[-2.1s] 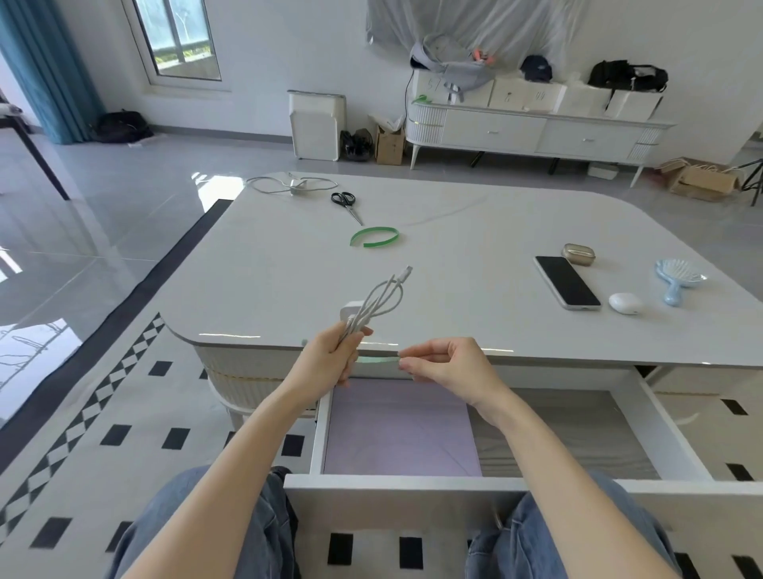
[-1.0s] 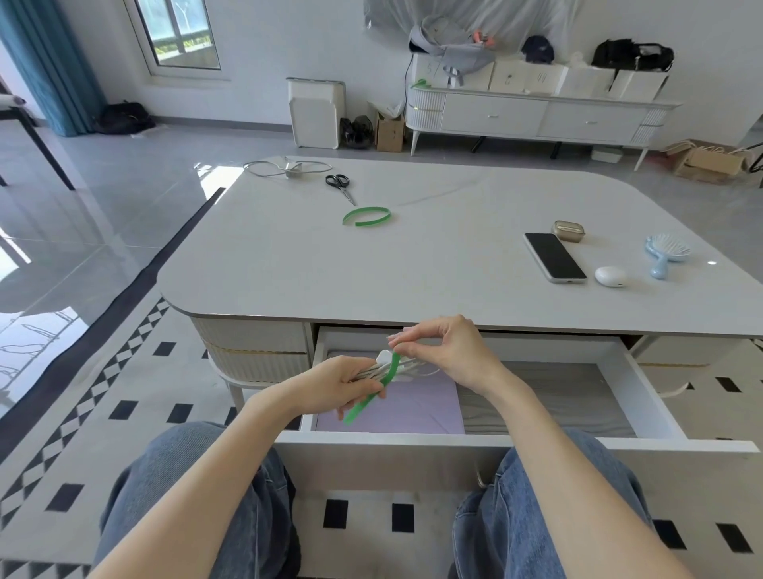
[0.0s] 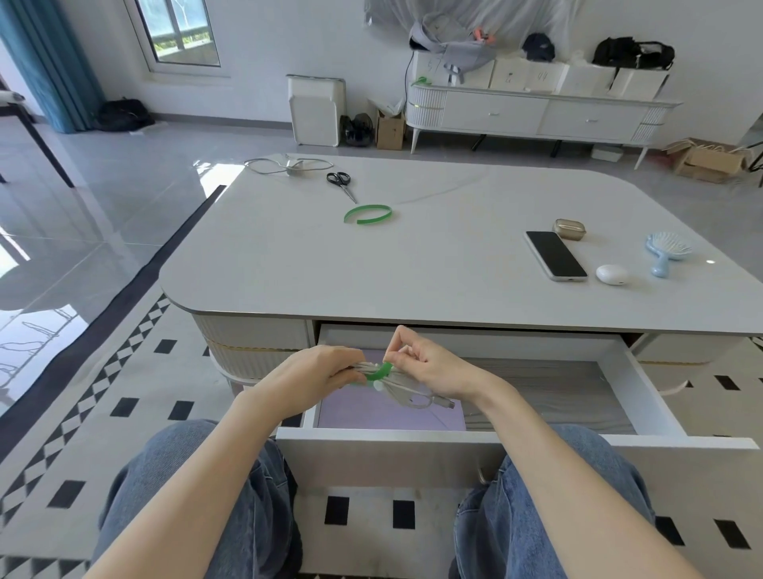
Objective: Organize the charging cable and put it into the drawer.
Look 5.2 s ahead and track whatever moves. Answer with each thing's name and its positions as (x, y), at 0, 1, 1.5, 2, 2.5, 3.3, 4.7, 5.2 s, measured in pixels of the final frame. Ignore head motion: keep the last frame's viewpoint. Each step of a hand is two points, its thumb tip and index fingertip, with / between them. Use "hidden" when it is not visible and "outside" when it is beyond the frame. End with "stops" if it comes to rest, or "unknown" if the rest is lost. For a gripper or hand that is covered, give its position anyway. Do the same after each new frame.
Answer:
white charger with bundled cable: (391, 381) (379, 360) (377, 359) (375, 366) (383, 356) (381, 347) stops
green velcro strap: (379, 372) (351, 375) (352, 375) (380, 355) (368, 364) (364, 361) (370, 335) (361, 340)
left hand: (364, 371)/(347, 379) (360, 355)/(356, 375) (366, 358)/(359, 375) (361, 358)/(353, 368) (376, 356)/(368, 374) (377, 348)/(370, 362) (368, 341)/(376, 321) (361, 349)/(367, 334)
right hand: (386, 354)/(390, 362) (383, 330)/(382, 337) (375, 352)/(378, 347) (382, 351)/(390, 356) (384, 332)/(395, 335) (374, 390)/(389, 331) (377, 376)/(377, 336) (379, 374)/(383, 342)

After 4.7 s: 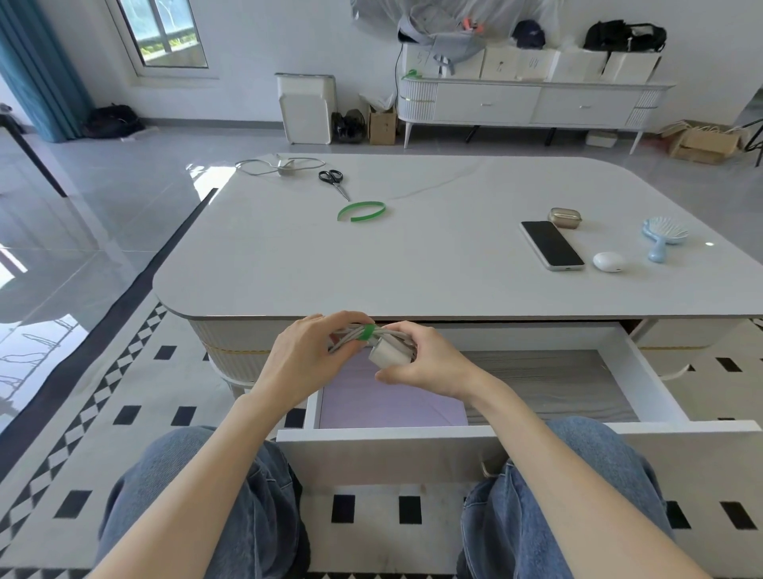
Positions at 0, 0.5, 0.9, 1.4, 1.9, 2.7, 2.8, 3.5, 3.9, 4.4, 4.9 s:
white charger with bundled cable: (378, 343) (372, 344) (371, 336) (365, 335) (373, 344) (356, 315) (354, 314) (356, 314) (358, 314) (363, 313) (352, 310)
green velcro strap: (366, 333) (357, 339) (356, 358) (361, 370) (366, 378) (363, 358) (361, 358) (373, 325) (371, 326) (369, 327) (364, 323)
left hand: (363, 340)/(371, 319) (357, 348)/(363, 333) (360, 349)/(350, 347) (358, 341)/(352, 339) (370, 358)/(364, 359) (357, 329)/(361, 334) (355, 327)/(359, 332) (351, 326)/(359, 327) (353, 327)/(360, 328) (356, 327)/(366, 329) (350, 329)/(361, 324)
right hand: (375, 374)/(373, 334) (376, 373)/(379, 340) (376, 338)/(395, 313) (374, 335)/(398, 296) (374, 317)/(393, 335) (366, 363)/(369, 378) (361, 372)/(363, 379) (387, 327)/(382, 327) (395, 324)/(398, 334) (382, 325)/(398, 343) (383, 329)/(386, 330)

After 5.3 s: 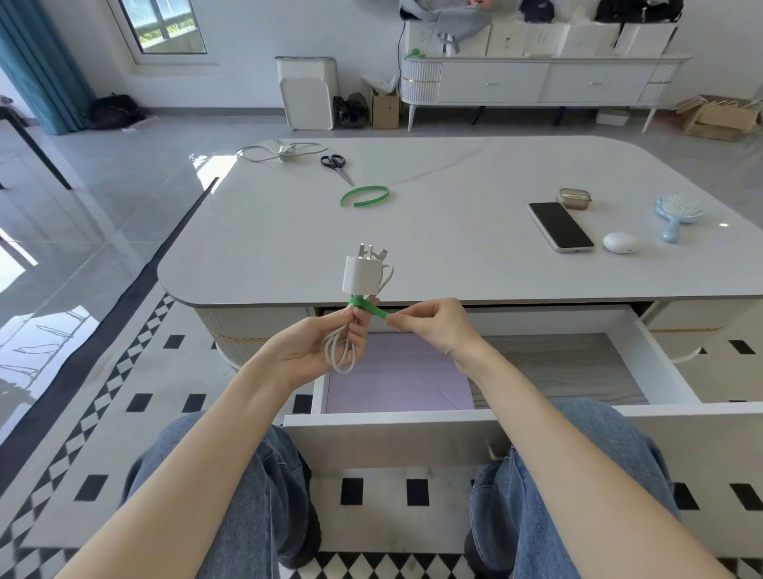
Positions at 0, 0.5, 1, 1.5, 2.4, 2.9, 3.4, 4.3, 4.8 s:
white charger with bundled cable: (359, 293) (370, 289) (375, 287) (365, 280) (376, 295) (384, 299) (384, 302) (376, 297) (377, 298)
left hand: (364, 312)/(380, 305) (368, 312)/(363, 310) (364, 307)/(357, 313) (353, 299)/(349, 304) (361, 303)/(371, 310) (361, 313)/(363, 317) (364, 320)/(346, 322) (367, 318)/(356, 328) (367, 319)/(354, 332)
right hand: (383, 317)/(389, 319) (384, 313)/(393, 320) (376, 318)/(381, 323) (387, 307)/(384, 301) (373, 316)/(384, 333) (380, 321)/(380, 316) (381, 324)/(391, 320) (385, 321)/(383, 334) (389, 299)/(382, 315)

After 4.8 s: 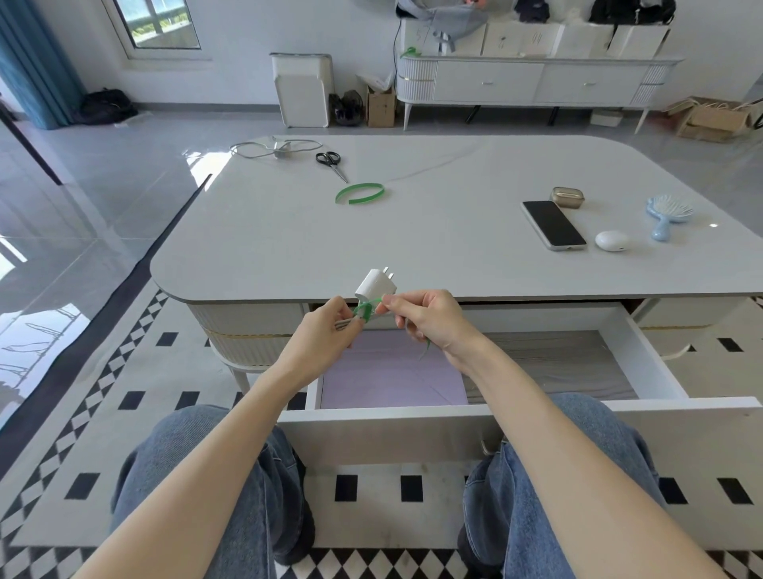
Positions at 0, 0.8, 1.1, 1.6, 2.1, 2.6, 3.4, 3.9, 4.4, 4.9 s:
white charger with bundled cable: (372, 294) (373, 297) (375, 300) (373, 308) (366, 296) (361, 279) (376, 280) (373, 276) (360, 270) (375, 315)
green velcro strap: (367, 309) (373, 312) (372, 316) (372, 323) (371, 310) (359, 300) (366, 295) (366, 293) (365, 295) (381, 344)
left hand: (362, 315)/(348, 327) (366, 316)/(349, 328) (362, 320)/(347, 330) (362, 323)/(341, 335) (357, 309)/(341, 324) (347, 297)/(342, 311) (360, 294)/(354, 312) (367, 286)/(352, 310) (348, 276)/(346, 303) (366, 308)/(360, 332)
right hand: (384, 294)/(377, 311) (396, 307)/(378, 309) (393, 320)/(376, 315) (392, 326)/(370, 323) (391, 307)/(390, 330) (369, 311)/(369, 336) (369, 301)/(376, 331) (370, 301)/(373, 328) (375, 290)/(390, 296) (377, 317)/(371, 283)

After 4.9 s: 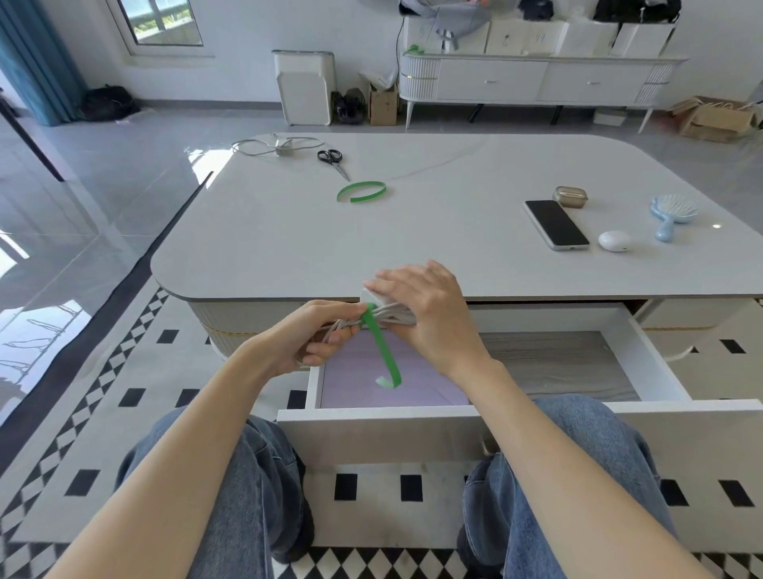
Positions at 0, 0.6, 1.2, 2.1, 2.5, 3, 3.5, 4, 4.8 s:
white charger with bundled cable: (376, 314) (376, 317) (379, 303) (383, 298) (376, 296) (373, 297) (372, 303) (368, 314) (371, 294)
green velcro strap: (381, 344) (373, 335) (375, 318) (369, 309) (367, 308) (367, 289) (361, 297) (353, 319) (366, 288)
left hand: (367, 307)/(360, 331) (377, 317)/(371, 310) (375, 306)/(372, 306) (371, 310)/(373, 303) (371, 301)/(358, 297) (363, 294)/(327, 294) (358, 288)/(313, 272) (360, 297)/(312, 286) (357, 295)/(313, 258)
right hand: (378, 317)/(372, 281) (389, 319)/(382, 302) (394, 312)/(400, 310) (403, 310)/(406, 316) (380, 315)/(387, 301) (375, 309)/(369, 302) (379, 305)/(362, 318) (368, 347)/(373, 304) (384, 300)/(366, 291)

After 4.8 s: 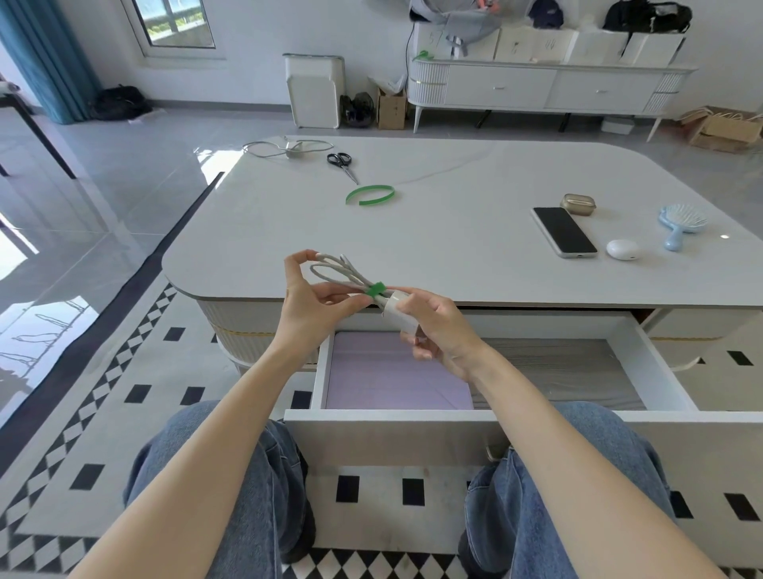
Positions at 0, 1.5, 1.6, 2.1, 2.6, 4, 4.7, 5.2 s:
left hand: (367, 297)/(324, 260) (372, 295)/(379, 295) (372, 294)/(377, 294) (369, 293)/(375, 293) (361, 286)/(373, 294) (374, 303)/(377, 299) (364, 293)/(367, 290) (369, 291)/(365, 292)
right hand: (394, 304)/(376, 294) (394, 304)/(383, 293) (393, 304)/(392, 289) (392, 304)/(379, 285) (395, 303)/(387, 281) (394, 307)/(394, 278) (391, 295)/(378, 285) (391, 296)/(380, 289)

